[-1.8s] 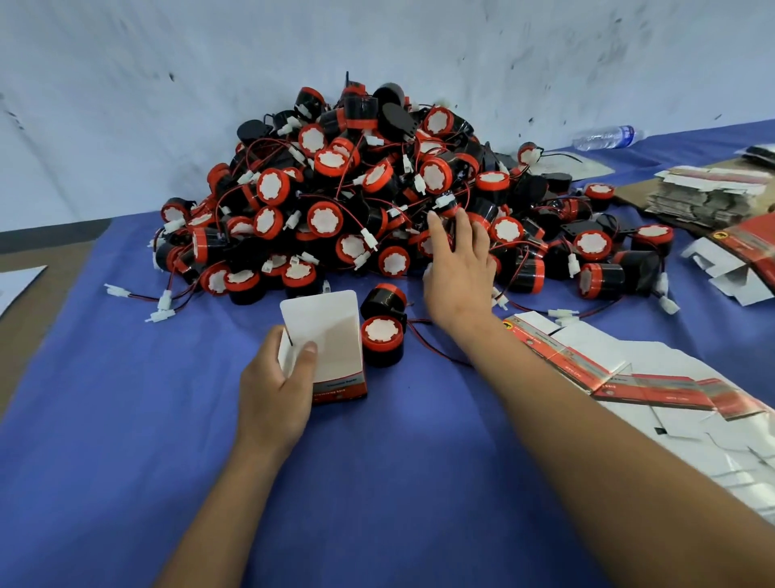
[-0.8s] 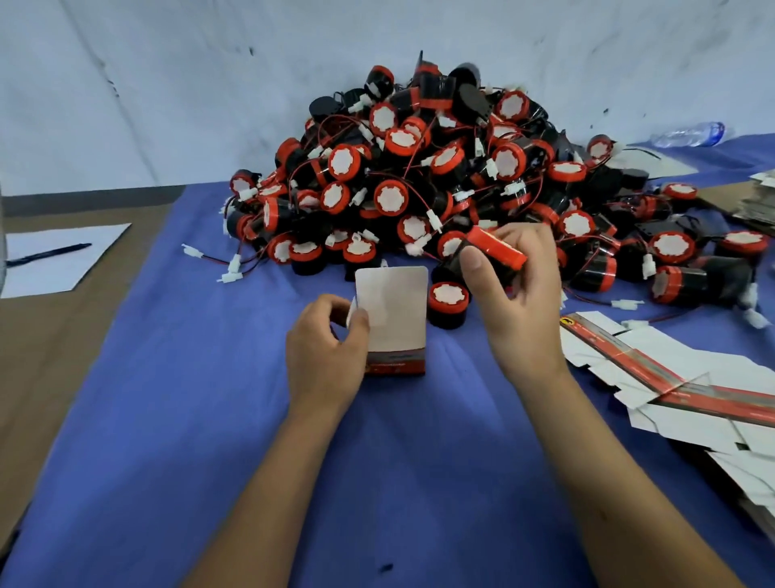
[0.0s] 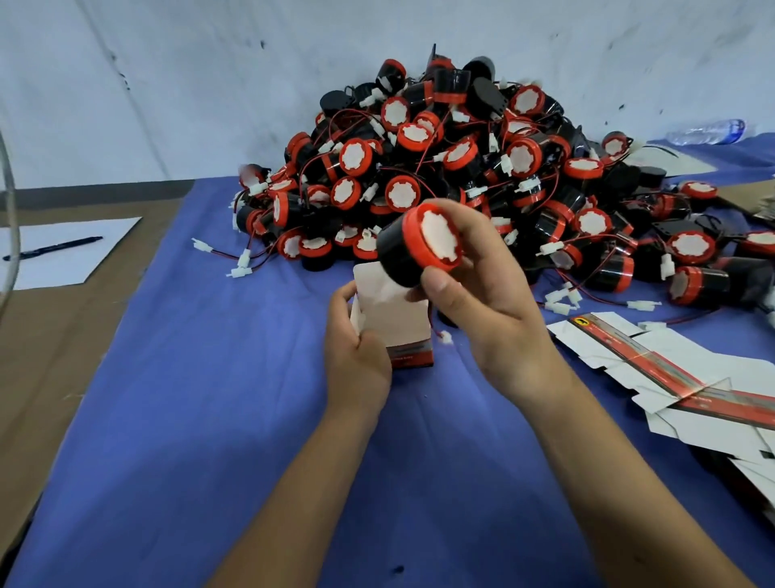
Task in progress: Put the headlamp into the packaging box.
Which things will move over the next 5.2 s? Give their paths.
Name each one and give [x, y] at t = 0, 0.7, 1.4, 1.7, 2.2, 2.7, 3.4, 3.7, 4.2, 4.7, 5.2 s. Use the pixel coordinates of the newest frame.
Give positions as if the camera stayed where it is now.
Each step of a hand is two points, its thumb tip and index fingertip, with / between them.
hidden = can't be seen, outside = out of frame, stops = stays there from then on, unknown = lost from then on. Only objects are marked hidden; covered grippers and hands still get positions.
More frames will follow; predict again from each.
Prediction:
red and white packaging box: [395, 321] [402, 318] [400, 317] [401, 315] [412, 317] stops
black and red headlamp: [420, 245] [402, 326] [399, 325] [403, 321] hidden hidden hidden hidden hidden hidden hidden
left hand: [368, 329]/[370, 282] [385, 317]/[390, 290] [381, 318]/[386, 298] [404, 316]/[392, 301] [421, 317]/[405, 307] [424, 318]/[405, 309] [415, 319]/[402, 311] [405, 322]/[399, 313] [403, 330]/[405, 321] [420, 357]/[410, 323] [424, 359]/[414, 314]
right hand: [423, 273]/[422, 217] [409, 336]/[388, 301] [435, 311]/[420, 310] [411, 309]/[413, 297] [440, 306]/[412, 304] [444, 312]/[427, 308] [432, 303]/[422, 306] [400, 297]/[411, 296] [408, 311]/[401, 339] [405, 324]/[400, 331] [392, 341]/[405, 363]

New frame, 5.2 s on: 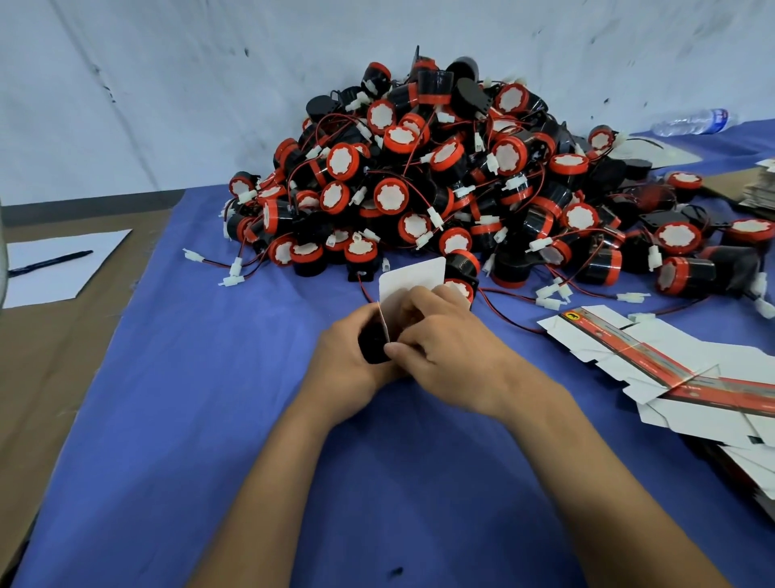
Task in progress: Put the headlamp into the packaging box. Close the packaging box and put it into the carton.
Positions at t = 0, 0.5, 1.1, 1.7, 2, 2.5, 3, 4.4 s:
red and white packaging box: [400, 318] [413, 323] [391, 344] [389, 342] [387, 341] [390, 340] [387, 339] [390, 321]
left hand: [417, 360]/[407, 316] [397, 337]/[382, 294] [365, 342]/[378, 318] [390, 356]/[385, 326] [379, 373]/[372, 294] [385, 371]/[375, 300] [384, 370]/[374, 300] [382, 337]/[388, 317]
right hand: [386, 343]/[399, 365] [472, 272]/[453, 279] [401, 355]/[389, 314] [393, 351]/[392, 325] [391, 340]/[380, 312] [393, 332]/[380, 305] [391, 335]/[374, 305] [423, 336]/[403, 327]

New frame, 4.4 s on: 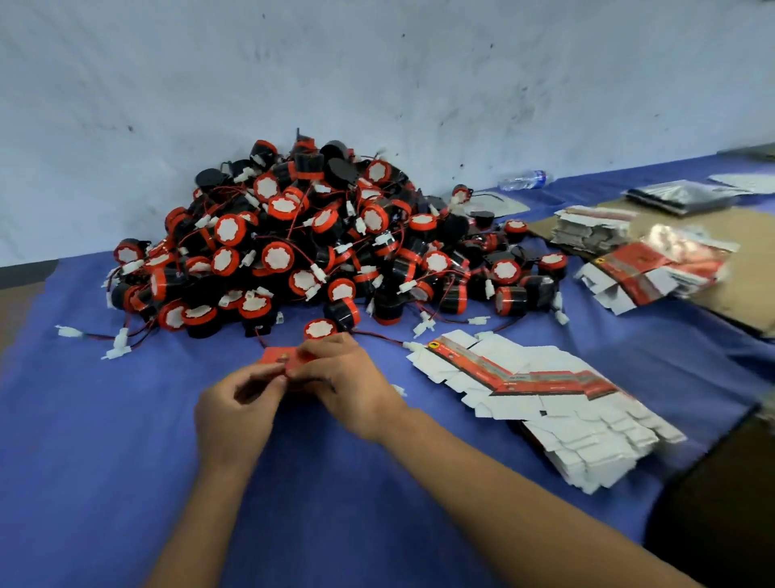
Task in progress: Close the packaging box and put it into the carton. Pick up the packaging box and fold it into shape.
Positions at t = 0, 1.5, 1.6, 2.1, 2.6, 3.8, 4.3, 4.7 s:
red and white packaging box: [472, 364] [500, 371] [485, 367] [473, 317] [267, 363] [275, 368] [240, 363] [261, 368]
left hand: [279, 382]/[283, 363] [472, 359]/[461, 344] [449, 355]/[444, 341] [448, 313]/[458, 316] [260, 385]/[269, 359] [260, 381]/[291, 346] [248, 362]/[253, 338] [217, 337]/[259, 330]
right hand: [314, 375]/[296, 370] [521, 359]/[545, 349] [478, 397]/[506, 353] [451, 360]/[482, 277] [268, 355]/[295, 323] [285, 357]/[281, 376] [250, 404]/[252, 373] [252, 395]/[261, 375]

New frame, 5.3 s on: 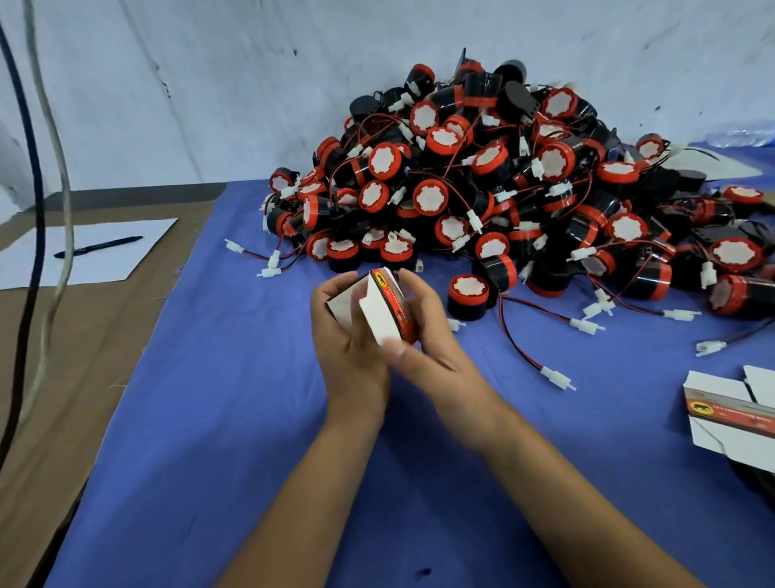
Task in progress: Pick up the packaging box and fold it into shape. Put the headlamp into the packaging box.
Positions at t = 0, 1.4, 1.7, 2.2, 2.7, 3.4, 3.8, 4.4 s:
red and white packaging box: [375, 308] [432, 331] [425, 327] [419, 331] [378, 311] [400, 321] [441, 331] [424, 325]
black and red headlamp: [549, 276] [549, 276] [549, 276] [549, 276] [549, 276] [544, 278] [542, 279] [566, 234]
left hand: [369, 294]/[360, 278] [440, 353]/[426, 283] [442, 356]/[419, 279] [434, 366]/[416, 284] [360, 303]/[363, 310] [388, 329]/[395, 305] [430, 339]/[433, 316] [414, 334]/[412, 320]
right hand: [382, 346]/[391, 280] [425, 337]/[418, 300] [432, 324]/[424, 297] [418, 350]/[417, 310] [424, 325]/[411, 317] [524, 272]/[537, 266] [511, 297]/[537, 264] [610, 208]/[513, 219]

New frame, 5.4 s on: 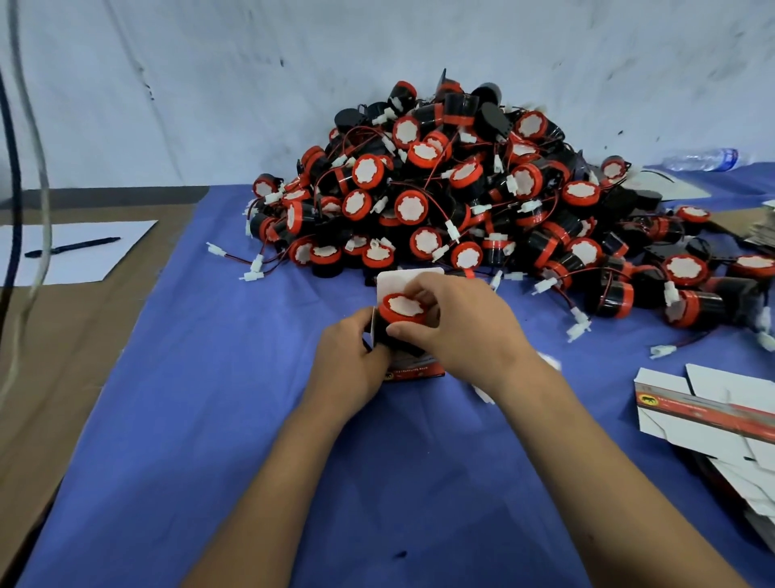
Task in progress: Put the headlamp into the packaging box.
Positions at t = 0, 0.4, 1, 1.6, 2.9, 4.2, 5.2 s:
red and white packaging box: [408, 333] [406, 328] [406, 324] [405, 323] [420, 324] [418, 318] [425, 321]
left hand: [385, 332]/[400, 329] [381, 340]/[404, 330] [392, 318]/[401, 320] [401, 327]/[404, 326] [403, 337]/[416, 329] [406, 340]/[413, 344] [434, 367]/[428, 331]
right hand: [387, 324]/[405, 295] [399, 327]/[404, 296] [439, 329]/[412, 298] [410, 315]/[416, 316] [429, 326]/[435, 323] [415, 327]/[414, 350] [415, 343]/[420, 368]

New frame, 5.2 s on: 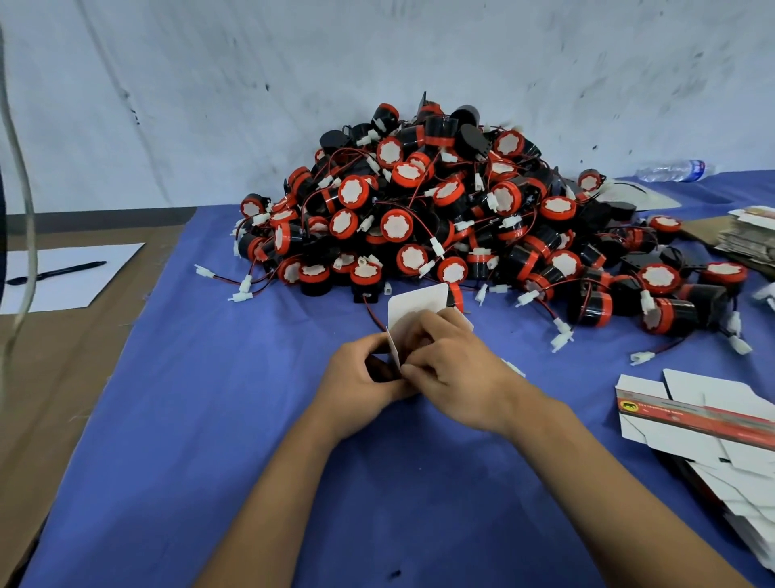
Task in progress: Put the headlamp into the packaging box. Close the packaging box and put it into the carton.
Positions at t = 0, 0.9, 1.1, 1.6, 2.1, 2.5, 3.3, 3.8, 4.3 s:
red and white packaging box: [413, 337] [388, 363] [389, 366] [389, 367] [385, 367] [388, 363] [389, 359] [686, 314] outside
left hand: [423, 382]/[416, 347] [370, 352]/[383, 334] [358, 360]/[377, 351] [389, 379]/[385, 362] [384, 392]/[380, 327] [382, 389]/[383, 338] [364, 384]/[375, 351] [625, 306]/[660, 272] outside
right hand: [404, 360]/[409, 384] [396, 375]/[386, 333] [398, 374]/[389, 339] [392, 376]/[390, 344] [398, 350]/[380, 332] [395, 366]/[386, 350] [401, 376]/[395, 366] [682, 300]/[668, 290] outside

